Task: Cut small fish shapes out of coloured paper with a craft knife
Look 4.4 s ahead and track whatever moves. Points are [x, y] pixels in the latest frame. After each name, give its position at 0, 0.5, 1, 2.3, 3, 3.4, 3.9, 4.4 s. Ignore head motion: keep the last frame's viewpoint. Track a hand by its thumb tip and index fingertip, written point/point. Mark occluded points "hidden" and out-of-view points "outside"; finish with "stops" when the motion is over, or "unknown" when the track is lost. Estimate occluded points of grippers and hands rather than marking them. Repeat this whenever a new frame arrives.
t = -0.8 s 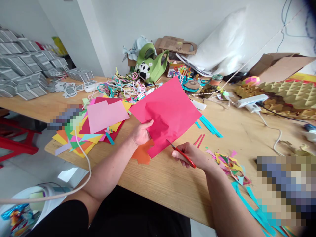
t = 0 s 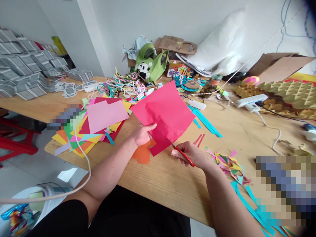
red paper sheet: [162, 116] [158, 113] [139, 104] [141, 108] stops
red-handled scissors: [182, 154] [182, 151] [174, 150] stops
left hand: [157, 124]/[159, 117] [154, 121]/[157, 118] [141, 110]/[149, 107] [141, 113]/[148, 112] [141, 113]/[148, 113] [142, 112]/[149, 112] stops
right hand: [168, 153]/[179, 160] [169, 150]/[179, 156] [165, 140]/[167, 152] [164, 140]/[164, 154] [163, 139]/[165, 153] stops

